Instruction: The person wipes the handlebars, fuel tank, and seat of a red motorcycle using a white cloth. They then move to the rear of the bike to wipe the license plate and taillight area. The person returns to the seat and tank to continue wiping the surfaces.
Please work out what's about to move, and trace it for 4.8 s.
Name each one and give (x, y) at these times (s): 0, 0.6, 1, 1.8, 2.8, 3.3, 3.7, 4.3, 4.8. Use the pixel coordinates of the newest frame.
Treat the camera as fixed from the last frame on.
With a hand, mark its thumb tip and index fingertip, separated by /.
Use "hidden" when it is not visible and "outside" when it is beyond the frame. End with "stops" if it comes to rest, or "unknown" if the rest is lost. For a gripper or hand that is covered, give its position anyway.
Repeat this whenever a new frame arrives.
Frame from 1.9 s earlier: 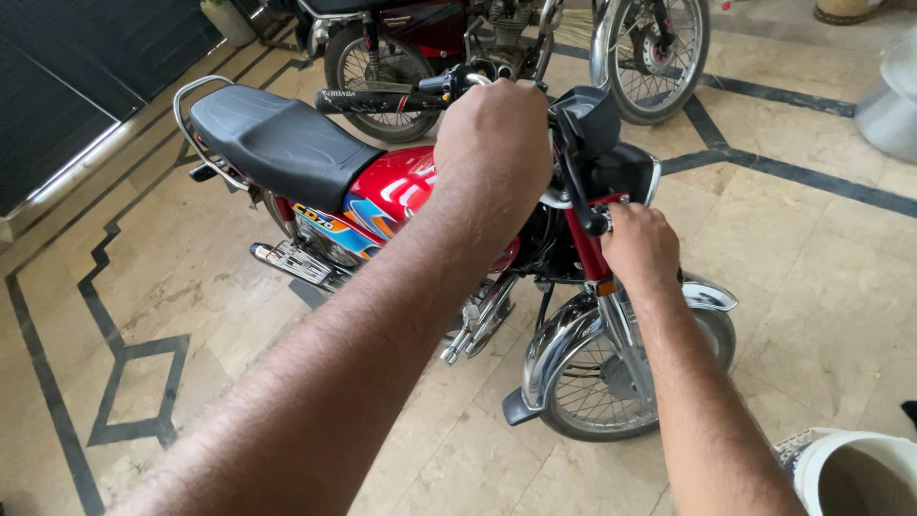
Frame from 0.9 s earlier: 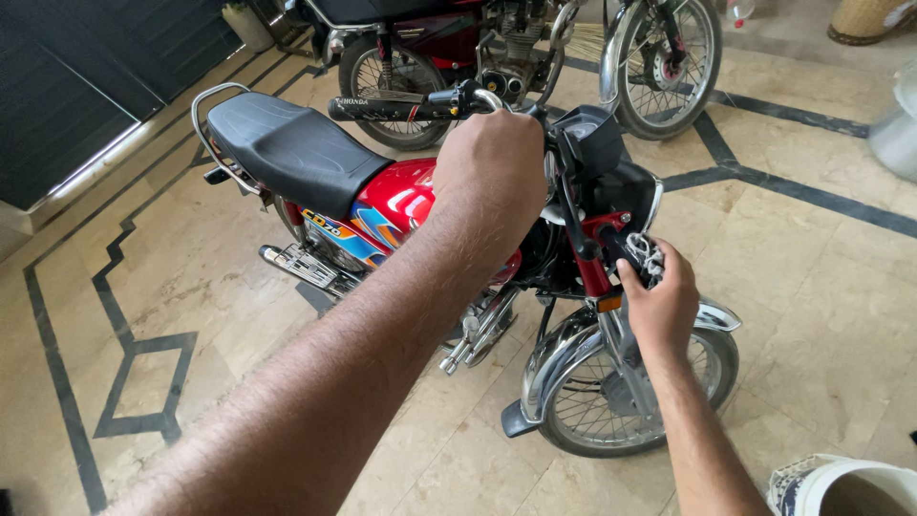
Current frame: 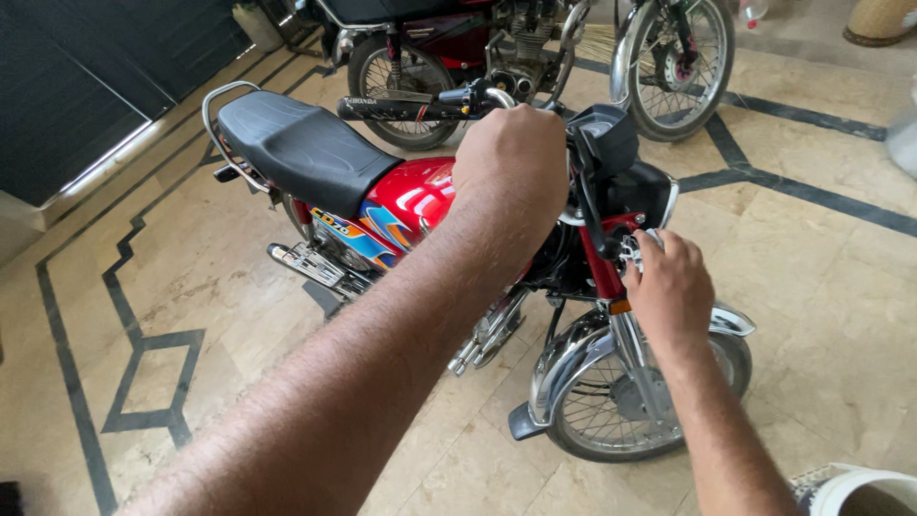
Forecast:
white-grey cleaning cloth: (635, 251) (632, 262) (660, 248) (631, 242) (590, 246) (585, 281) (604, 295) (602, 282) (578, 234)
left hand: (541, 166)/(541, 163) (539, 175)/(537, 165) (546, 162)/(541, 161) (521, 180)/(515, 163) (536, 177)/(518, 133) (541, 173)/(522, 133) (544, 171)/(525, 133) (545, 173)/(525, 134) (565, 174)/(531, 139)
right hand: (629, 264)/(641, 232) (636, 280)/(634, 245) (613, 266)/(618, 231) (636, 270)/(629, 235) (593, 248)/(612, 218) (591, 291)/(630, 263) (620, 308)/(641, 286) (624, 283)/(625, 278) (587, 235)/(604, 222)

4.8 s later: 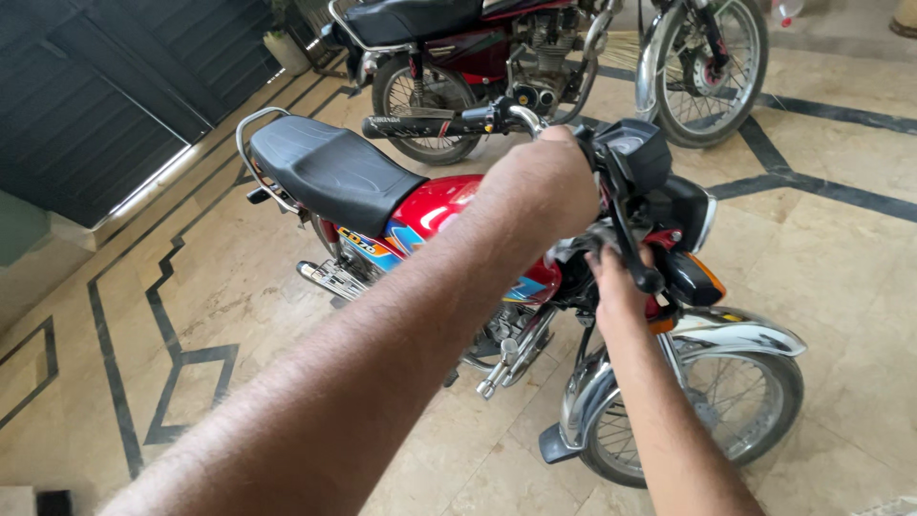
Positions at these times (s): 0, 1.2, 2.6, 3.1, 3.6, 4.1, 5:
white-grey cleaning cloth: (596, 247) hidden (461, 244) (449, 235) (446, 220) (434, 233) (402, 238)
left hand: (578, 189)/(543, 155) (578, 196)/(535, 171) (433, 291)/(415, 236) (440, 283)/(423, 225) (431, 281)/(423, 225) (436, 279)/(425, 225) (356, 246)/(372, 198)
right hand: (606, 247)/(623, 233) (597, 274)/(604, 247) (428, 235)/(438, 211) (420, 233)/(414, 220) (437, 206)/(435, 201) (424, 219)/(420, 216) (378, 228)/(382, 212)

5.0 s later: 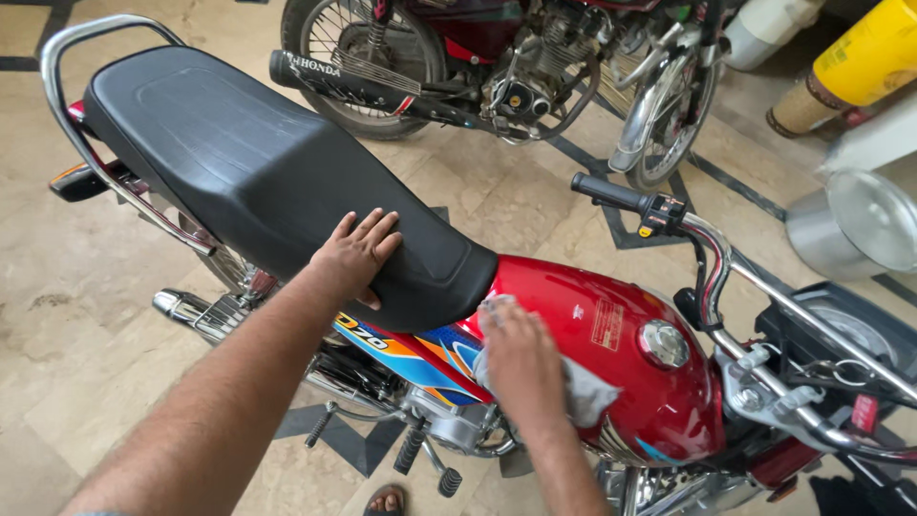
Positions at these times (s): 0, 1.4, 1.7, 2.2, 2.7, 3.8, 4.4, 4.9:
white-grey cleaning cloth: (552, 373) (524, 369) (570, 392) (580, 403) (574, 390) (551, 375) (500, 333) (488, 309)
left hand: (370, 308)/(399, 233) (365, 316)/(401, 225) (372, 308)/(406, 218) stops
right hand: (486, 334)/(486, 304) (526, 374)/(528, 336) (572, 385)/(599, 364) (570, 394)/(615, 390) (576, 382)/(614, 372) (544, 368)/(588, 353) (522, 317)/(533, 299) (479, 269)/(503, 253)

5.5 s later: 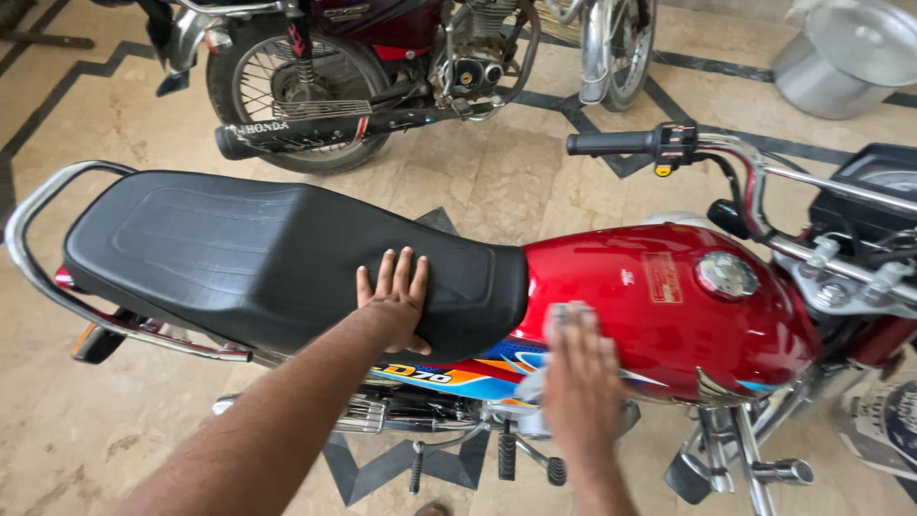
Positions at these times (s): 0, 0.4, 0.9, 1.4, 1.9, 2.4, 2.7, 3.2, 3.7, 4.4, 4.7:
white-grey cleaning cloth: (556, 367) (617, 329) (598, 343) (705, 375) (631, 347) (689, 367) (597, 351) (625, 363) (610, 360) (530, 344) (534, 331)
right hand: (548, 355)/(562, 311) (622, 317)/(622, 297) (593, 335)/(605, 307) (732, 367)/(766, 346) (636, 342)/(639, 311) (696, 368)/(718, 344) (595, 351)/(611, 317) (635, 368)/(636, 342) (598, 380)/(613, 347) (501, 329)/(506, 290) (482, 284)/(481, 253)

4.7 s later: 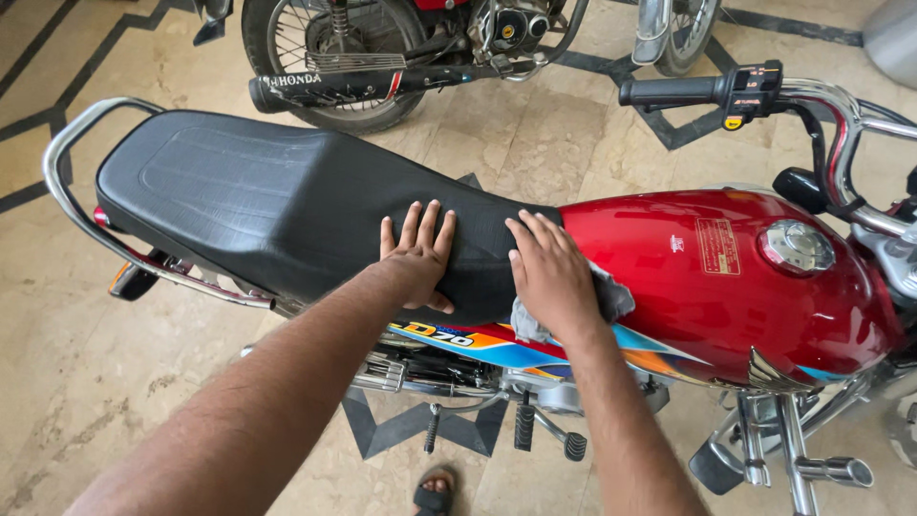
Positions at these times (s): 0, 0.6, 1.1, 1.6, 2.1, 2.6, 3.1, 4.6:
white-grey cleaning cloth: (566, 304) (525, 267) (465, 219) (465, 215) (456, 209) (449, 206) (354, 210) (406, 231)
left hand: (450, 316)/(452, 212) (452, 318)/(453, 212) (458, 307)/(457, 215) (363, 236)/(378, 193) (308, 187)/(320, 158) (299, 181)/(317, 157) (302, 181)/(319, 156) (302, 178)/(322, 152)
right hand: (513, 250)/(514, 218) (537, 253)/(555, 183) (455, 225)/(464, 215) (463, 224)/(469, 217) (444, 222)/(455, 214) (434, 232)/(438, 209) (336, 240)/(347, 206) (403, 278)/(413, 250)

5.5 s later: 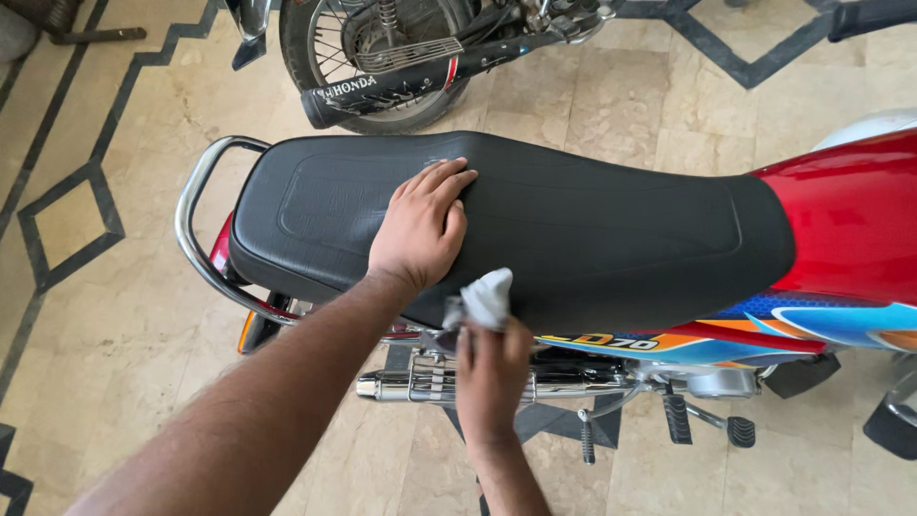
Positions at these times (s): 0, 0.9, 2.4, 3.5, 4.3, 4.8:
white-grey cleaning cloth: (483, 304) (587, 227) (576, 349) (704, 352) (552, 257) (490, 252)
right hand: (465, 333)/(471, 320) (574, 257)/(593, 229) (595, 344)/(629, 339) (720, 357)/(732, 354) (541, 275)/(560, 243) (482, 272)/(506, 233)

